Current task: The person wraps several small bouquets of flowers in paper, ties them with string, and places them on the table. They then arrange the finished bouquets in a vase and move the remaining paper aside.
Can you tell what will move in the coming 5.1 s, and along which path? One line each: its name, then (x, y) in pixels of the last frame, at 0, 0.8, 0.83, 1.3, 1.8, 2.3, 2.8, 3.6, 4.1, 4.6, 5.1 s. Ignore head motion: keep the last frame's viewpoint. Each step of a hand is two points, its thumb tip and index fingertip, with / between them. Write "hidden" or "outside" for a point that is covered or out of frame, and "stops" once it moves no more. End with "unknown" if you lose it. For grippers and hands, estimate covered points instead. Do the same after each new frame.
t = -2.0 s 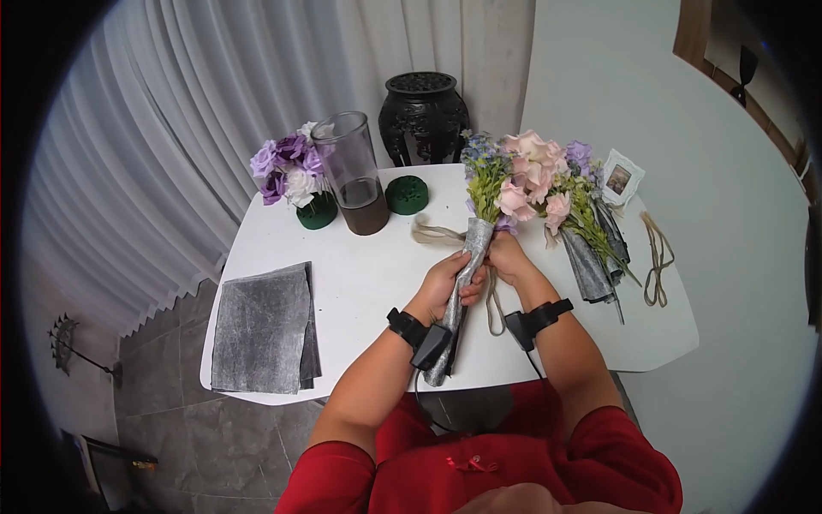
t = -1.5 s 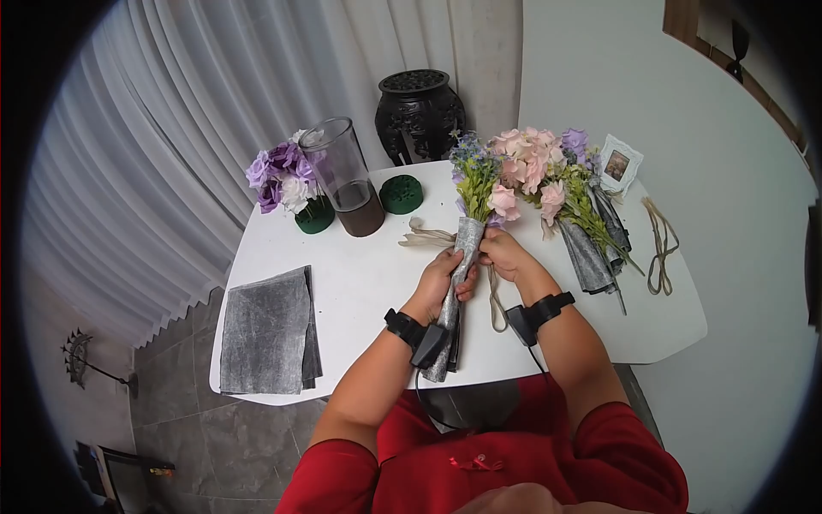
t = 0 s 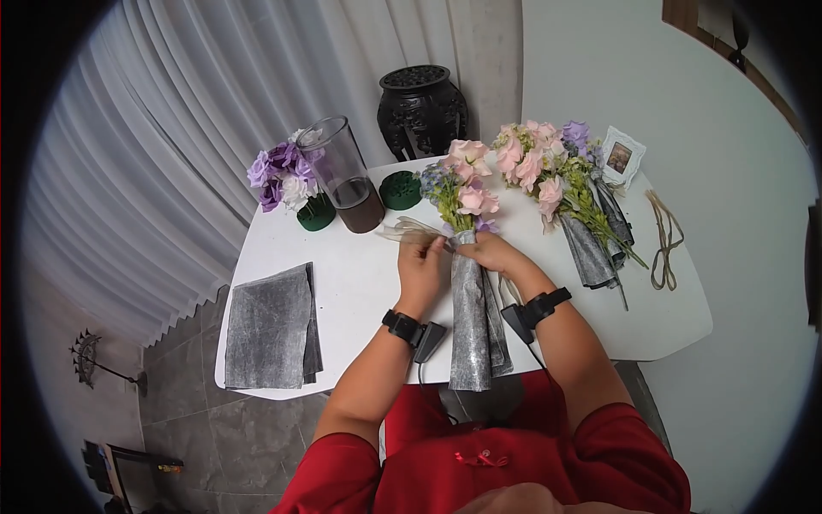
pink and purple bouquet in silver paper: (465, 254) (461, 268) (460, 269) (461, 269) (467, 273) (460, 270) (458, 270) (453, 271) stops
jute twine: (434, 236) (448, 244) (447, 246) (460, 244) (489, 229) (456, 247) (461, 260) (458, 282) (450, 274) (443, 268) (456, 249)
left hand: (438, 238)/(437, 237) (453, 247)/(456, 245) (454, 247)/(457, 245) (461, 249)/(462, 255) (476, 264)/(481, 259) (457, 249)/(463, 257) (454, 247)/(458, 256) (450, 274)/(451, 269) (443, 262)/(446, 254) stops
right hand: (455, 251)/(458, 252) (455, 269)/(465, 264) (456, 270)/(466, 265) (462, 277)/(470, 270) (454, 239)/(455, 232) (463, 239)/(471, 237) (466, 254)/(477, 257) (460, 256)/(456, 253) (458, 259)/(451, 253) (463, 252)/(465, 243) (494, 228)/(491, 227)

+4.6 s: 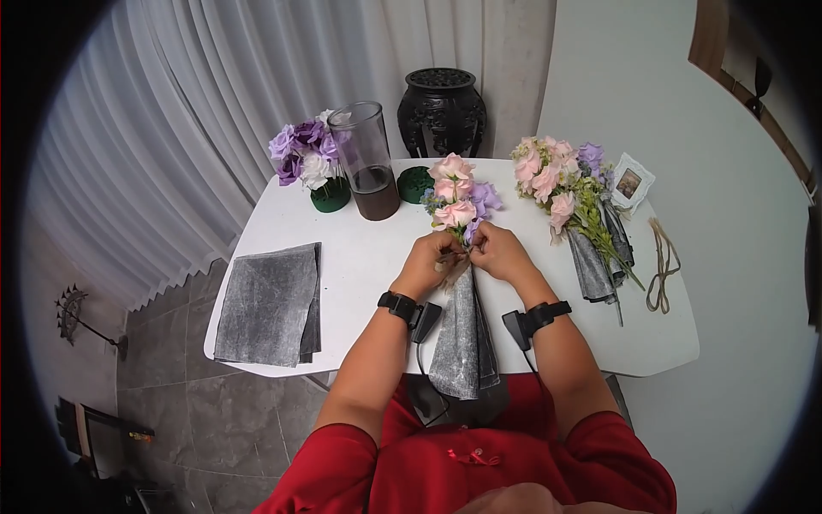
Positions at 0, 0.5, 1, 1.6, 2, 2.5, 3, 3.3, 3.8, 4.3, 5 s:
jute twine: (455, 263) (468, 248) (463, 256) (456, 253) (460, 255) (454, 235) (448, 241) (453, 242) stops
left hand: (454, 257)/(458, 251) (456, 255)/(454, 252) (454, 256)/(447, 254) (454, 250)/(451, 250) (460, 244)/(456, 241) (469, 257)/(470, 258) (465, 244)/(470, 248) stops
right hand: (475, 250)/(478, 243) (506, 232)/(504, 231) (485, 246)/(484, 247) (470, 254)/(474, 258) (470, 262)/(470, 267) (458, 242)/(452, 235) (470, 243)/(471, 240) (477, 252)/(476, 243) (489, 234)/(482, 227) (488, 261)/(493, 264) (471, 240)/(479, 241)

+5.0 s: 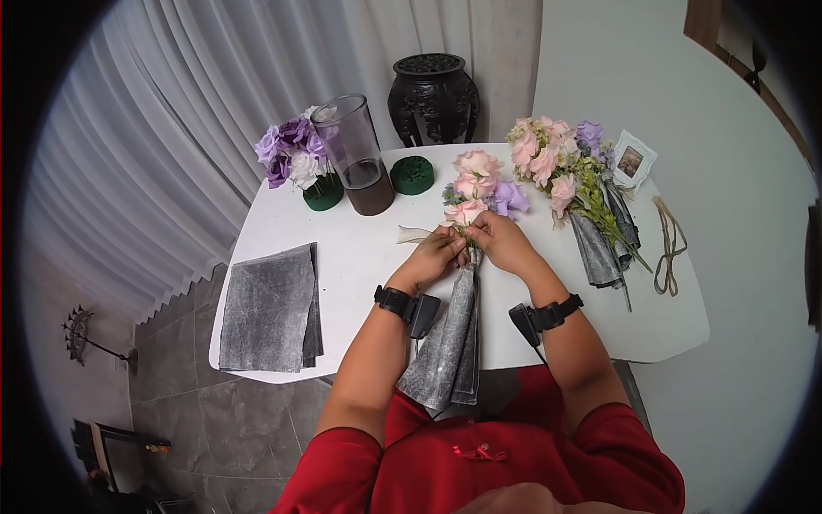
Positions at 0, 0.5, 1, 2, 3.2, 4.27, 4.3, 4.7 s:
pink and purple bouquet in silver paper: (470, 263) (477, 265) (474, 262) (473, 258) (471, 252) (464, 248) stops
jute twine: (452, 236) (461, 258) (471, 269) (469, 258) (467, 243) stops
bunch of pink roses and daisies: (581, 186) (581, 186) (581, 186) (581, 186) (581, 186) (622, 115) (624, 110) (629, 64)
left hand: (464, 240)/(461, 245) (472, 263)/(465, 260) (463, 259)/(462, 255) (463, 246)/(459, 244) (476, 251)/(455, 240) stops
right hand: (469, 230)/(478, 231) (487, 282)/(491, 276) (475, 249)/(471, 243) (476, 251)/(473, 244) (508, 203)/(508, 203) (626, 182)/(630, 179) (625, 176)/(627, 174) (610, 124)/(602, 133)

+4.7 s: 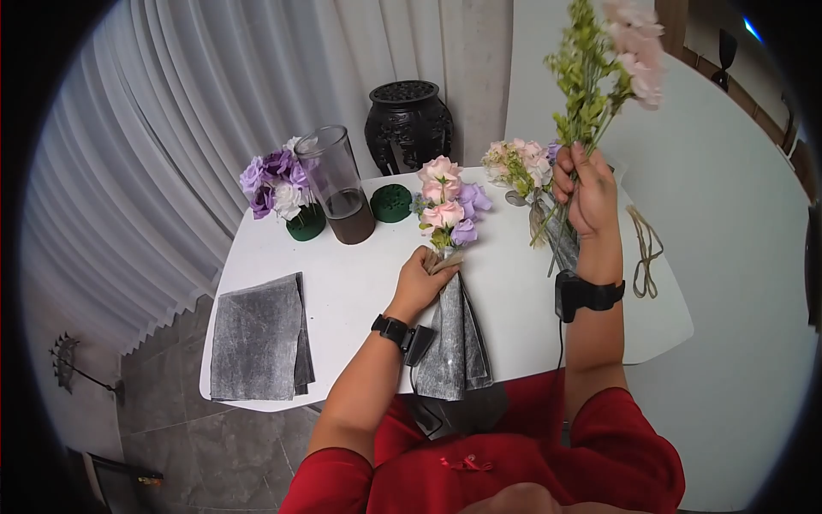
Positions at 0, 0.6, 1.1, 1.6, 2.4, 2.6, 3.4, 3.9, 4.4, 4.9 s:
pink and purple bouquet in silver paper: (448, 266) (501, 217) (516, 214) (517, 222) stops
jute twine: (444, 262) (498, 202) (506, 206) (507, 213) stops
bunch of pink roses and daisies: (595, 84) (739, 156) (685, 116) (488, 108) (436, 145) (435, 149) (441, 176) (417, 152) (438, 139) (420, 159)
left hand: (454, 269)/(433, 269) (505, 207)/(485, 197) (512, 217)/(491, 209) (475, 250)/(462, 224) (441, 278)/(439, 265) (441, 278)/(441, 268) (434, 305)/(451, 288) (422, 271)/(434, 261) (426, 272)/(438, 265) (430, 279)/(437, 268)
right hand: (578, 143)/(571, 152) (713, 179)/(697, 177) (655, 147)/(642, 160) (460, 181)/(455, 172) (425, 236)/(417, 234) (422, 249)/(408, 239) (431, 274)/(413, 278) (422, 232)/(417, 233) (436, 209)/(431, 200) (420, 235)/(421, 229)

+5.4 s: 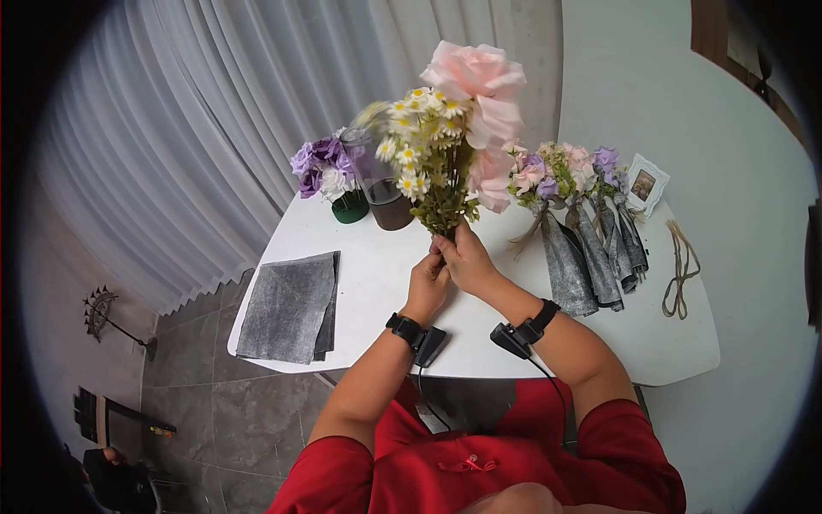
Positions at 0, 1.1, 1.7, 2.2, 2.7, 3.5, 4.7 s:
bunch of pink roses and daisies: (450, 161) (526, 148) (550, 156) (543, 155) (541, 151) (555, 150) (478, 212)
silver wrapping paper sheet: (285, 308) (285, 308) (285, 308) (296, 306) (303, 304) (363, 241) (479, 310)
left hand: (447, 262)/(452, 256) (461, 263)/(464, 257) (320, 258)/(320, 259) (265, 303)/(248, 305) (259, 306)/(250, 297) (290, 213)/(297, 201) (439, 258)/(429, 249)
right hand: (434, 238)/(440, 223) (491, 220)/(481, 220) (520, 213)/(512, 214) (520, 214)/(512, 212) (520, 214)/(512, 213) (528, 211)/(520, 209) (494, 260)/(486, 267)

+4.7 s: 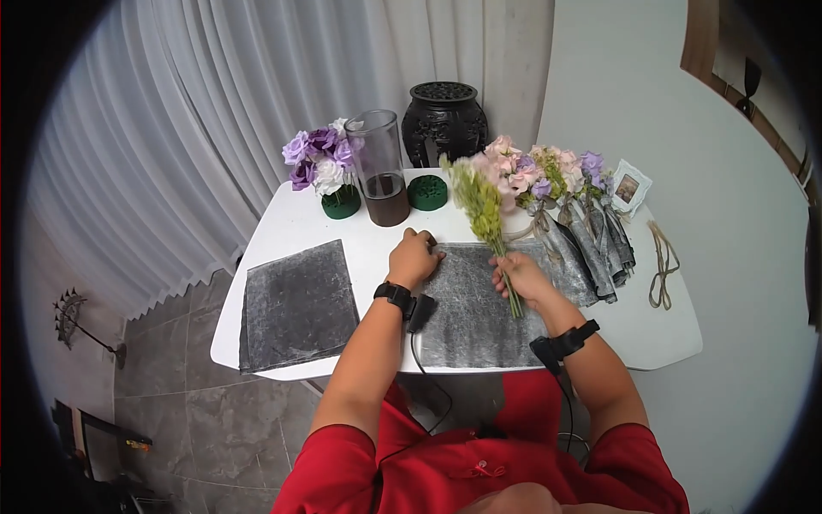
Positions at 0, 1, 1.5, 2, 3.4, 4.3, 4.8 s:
bunch of pink roses and daisies: (484, 209) (484, 221) (471, 231) (467, 231) (480, 226) (393, 297) (384, 284)
silver wrapping paper sheet: (482, 306) (493, 309) (494, 310) (501, 307) (528, 288) (503, 296) (503, 292)
left hand: (442, 255)/(430, 245) (438, 247)/(436, 250) (437, 246)/(436, 250) (451, 250)/(453, 254) (481, 260)/(494, 256) (454, 320)/(464, 307) (459, 310)/(454, 304)
right hand: (500, 256)/(491, 263) (506, 268)/(510, 249) (495, 284)/(492, 265) (493, 292)/(492, 272) (507, 320)/(509, 298) (496, 334)/(499, 316) (496, 321)/(494, 310)

